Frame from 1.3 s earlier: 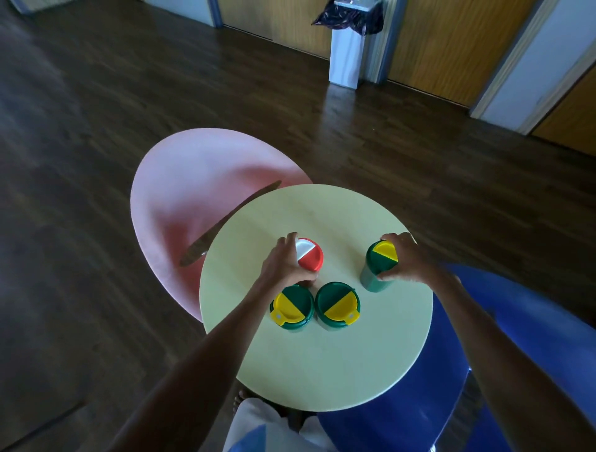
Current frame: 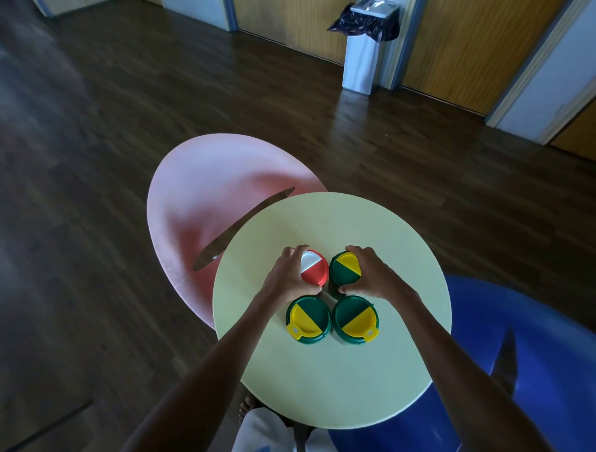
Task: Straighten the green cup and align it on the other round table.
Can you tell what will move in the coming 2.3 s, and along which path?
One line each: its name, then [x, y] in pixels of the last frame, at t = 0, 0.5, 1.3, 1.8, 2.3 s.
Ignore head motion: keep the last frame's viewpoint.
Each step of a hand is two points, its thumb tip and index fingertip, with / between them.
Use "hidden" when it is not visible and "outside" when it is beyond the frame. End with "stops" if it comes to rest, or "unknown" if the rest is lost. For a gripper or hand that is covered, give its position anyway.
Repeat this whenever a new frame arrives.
left hand: [320, 290]/[307, 246] [323, 294]/[308, 251] [322, 350]/[296, 300] stops
right hand: [339, 291]/[348, 247] [340, 294]/[352, 251] [349, 352]/[371, 305] stops

